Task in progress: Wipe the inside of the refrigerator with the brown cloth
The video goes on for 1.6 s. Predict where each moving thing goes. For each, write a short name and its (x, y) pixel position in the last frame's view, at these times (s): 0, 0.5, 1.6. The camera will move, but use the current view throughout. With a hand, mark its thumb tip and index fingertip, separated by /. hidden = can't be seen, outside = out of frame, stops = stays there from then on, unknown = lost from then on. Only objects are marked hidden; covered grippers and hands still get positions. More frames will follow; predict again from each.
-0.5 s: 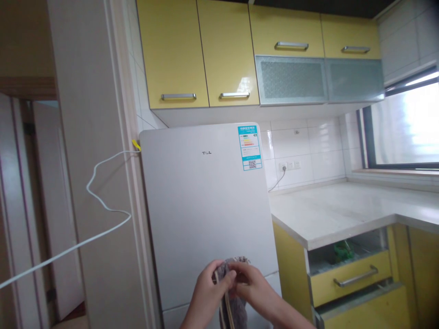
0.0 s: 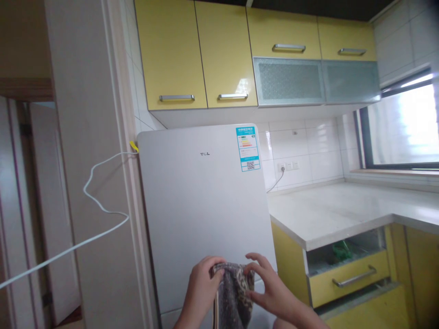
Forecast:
brown patterned cloth: (233, 297) (242, 295) (306, 219)
left hand: (221, 272)/(227, 264) (222, 265)/(229, 260) (288, 200)/(293, 199)
right hand: (254, 295)/(245, 276) (266, 282)/(269, 285) (308, 187)/(309, 189)

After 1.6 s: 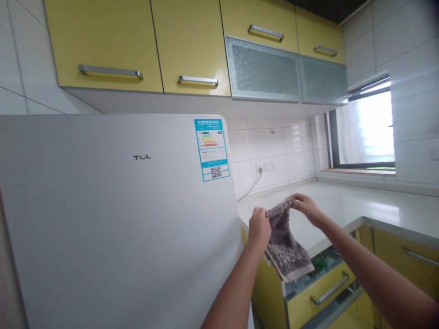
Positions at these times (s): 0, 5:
white upper refrigerator door: (127, 239) (328, 249)
right hand: (287, 199)/(288, 201) outside

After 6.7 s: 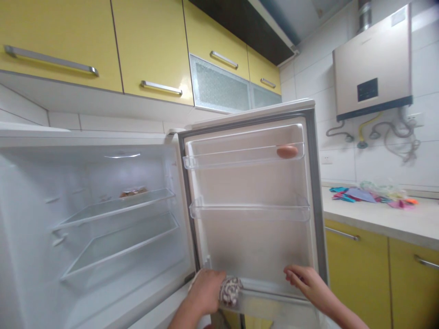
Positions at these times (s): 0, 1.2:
right hand: (287, 272)/(287, 282) (290, 263)/(281, 264)

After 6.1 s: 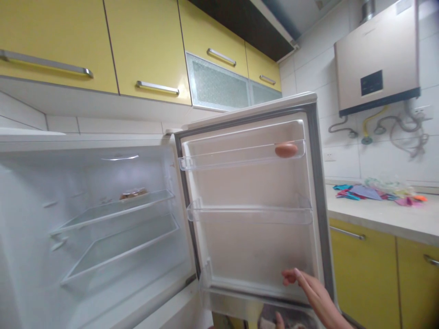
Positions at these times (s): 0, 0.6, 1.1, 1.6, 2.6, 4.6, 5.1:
brown patterned cloth: hidden hidden (205, 277) (286, 307) (217, 296) hidden hidden
right hand: (294, 271)/(285, 282) (302, 270)/(288, 275) (300, 265)/(287, 272) (304, 255)/(289, 264) (291, 273)/(284, 262) unknown

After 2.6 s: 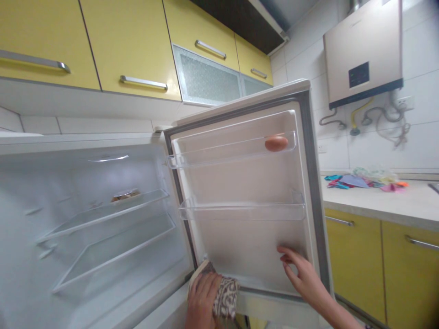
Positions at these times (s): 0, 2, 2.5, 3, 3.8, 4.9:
brown patterned cloth: (215, 290) hidden hidden (309, 279) (234, 247) (258, 221)
white upper refrigerator door: (243, 207) (248, 206) (247, 206) (249, 203) (249, 203) (247, 198)
left hand: (211, 300)/(223, 277) (204, 288)/(205, 290) (204, 286)/(205, 286) (206, 286)/(208, 288) (205, 287)/(208, 286) (209, 283)/(212, 283)

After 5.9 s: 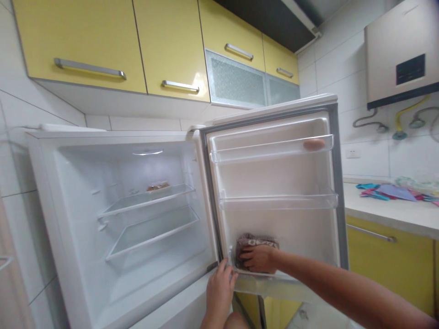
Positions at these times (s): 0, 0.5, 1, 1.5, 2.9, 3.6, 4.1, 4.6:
brown patterned cloth: (256, 223) (270, 222) (296, 252) (299, 222) hidden (267, 276) (255, 278) (311, 282)

